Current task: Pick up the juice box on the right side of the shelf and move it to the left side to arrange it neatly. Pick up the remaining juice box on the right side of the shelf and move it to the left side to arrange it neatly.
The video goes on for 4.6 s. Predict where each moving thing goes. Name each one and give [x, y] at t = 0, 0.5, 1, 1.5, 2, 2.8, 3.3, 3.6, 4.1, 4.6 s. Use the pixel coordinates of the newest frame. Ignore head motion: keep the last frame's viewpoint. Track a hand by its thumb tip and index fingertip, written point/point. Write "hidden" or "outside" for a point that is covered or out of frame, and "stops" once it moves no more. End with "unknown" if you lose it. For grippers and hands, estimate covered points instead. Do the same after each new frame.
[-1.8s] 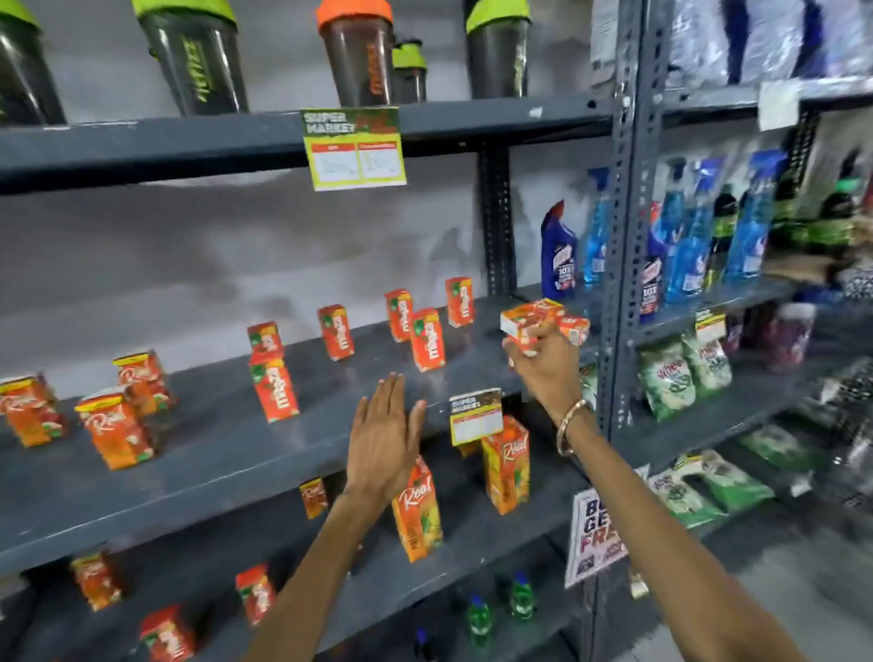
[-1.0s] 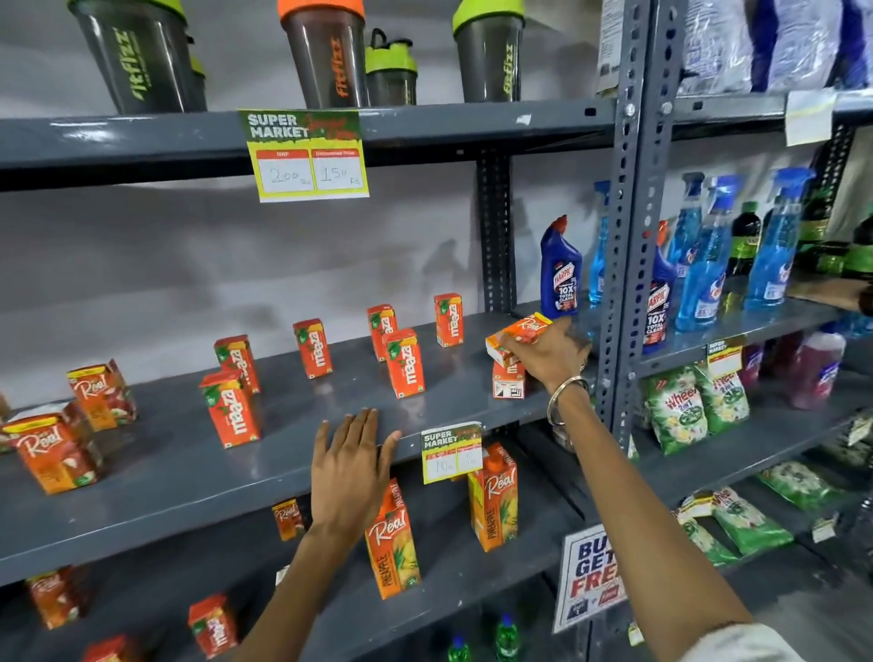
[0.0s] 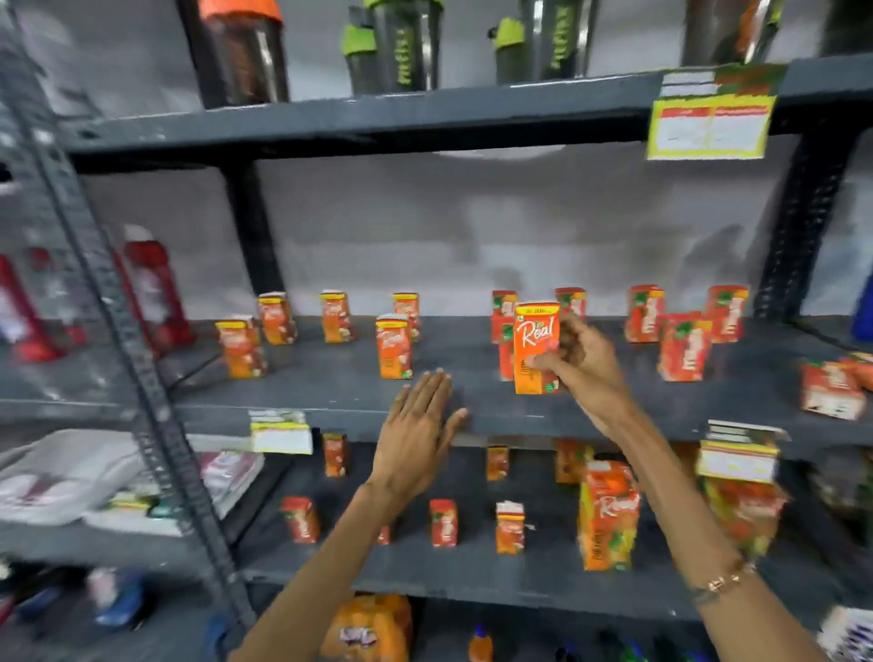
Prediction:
small orange Real juice box: [536, 347] [317, 346] stops
small red Maaza juice box: [829, 389] [829, 389] [829, 389] [829, 389] [829, 389] [846, 373] [818, 362] [668, 348] [604, 343] [607, 347]
left hand: [462, 411]/[447, 381] [301, 411]/[294, 386] [298, 412]/[292, 385] [295, 413]/[290, 383] [404, 416]/[399, 387] [694, 430]/[664, 399] [644, 426]/[602, 397] [616, 423]/[578, 393] [615, 424]/[581, 390] [701, 415]/[666, 385]
right hand: [530, 365]/[541, 325] [303, 361]/[325, 323] [304, 362]/[325, 328] [306, 377]/[336, 332] [413, 380]/[415, 354] [813, 374]/outside [794, 377]/[822, 392] [647, 366]/[689, 348] [583, 360]/[634, 338] [755, 387]/[772, 371]

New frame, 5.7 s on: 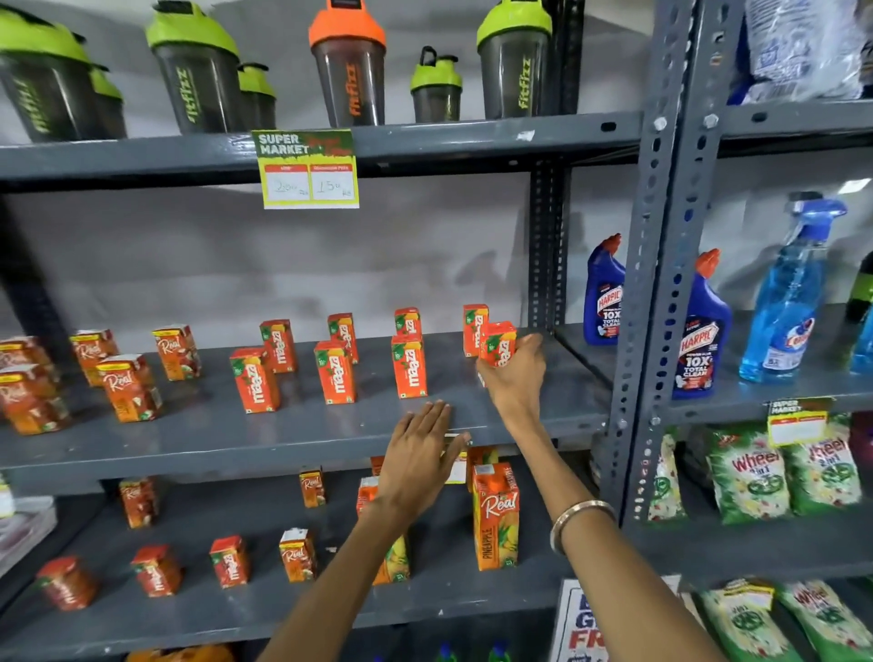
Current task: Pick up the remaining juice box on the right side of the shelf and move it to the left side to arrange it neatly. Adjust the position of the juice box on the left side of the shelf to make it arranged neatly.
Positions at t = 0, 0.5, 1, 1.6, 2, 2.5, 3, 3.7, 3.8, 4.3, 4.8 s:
small red Maaza juice box: [499, 347] [493, 361] [485, 357] [480, 359] [481, 358] [501, 356] stops
left hand: [465, 434]/[448, 402] [457, 388]/[458, 379] [458, 339]/[499, 352] [462, 341]/[486, 355] [462, 342]/[488, 353] [418, 391]/[429, 384] [294, 360]/[330, 371] [291, 359]/[328, 375] [292, 359]/[330, 376] [273, 386]/[290, 375] outside
right hand: [477, 364]/[515, 347] [488, 373]/[515, 365] [489, 368]/[481, 366] [490, 380]/[484, 365] [491, 377]/[484, 362] [475, 391]/[469, 362] [330, 383]/[340, 376] [317, 394]/[324, 378] [319, 396]/[325, 378] [310, 414]/[322, 367] [52, 428]/[75, 387]

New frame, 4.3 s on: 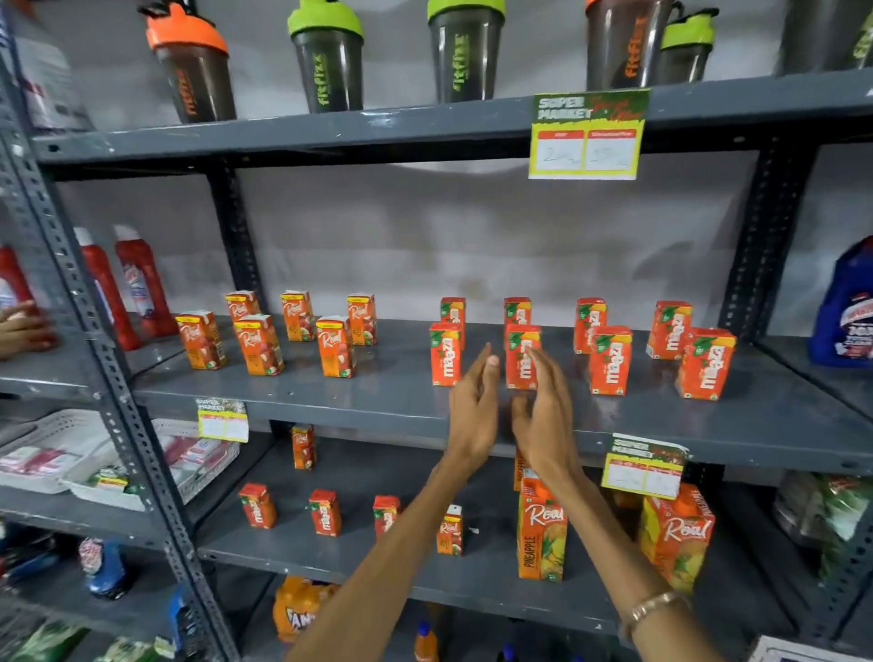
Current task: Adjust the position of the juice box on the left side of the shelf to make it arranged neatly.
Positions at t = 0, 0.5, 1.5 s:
left hand: [493, 363]/[503, 354] [240, 355]/[250, 341] [213, 321]/[253, 338]
right hand: [512, 396]/[529, 350] [290, 373]/[306, 340] [245, 364]/[254, 346]

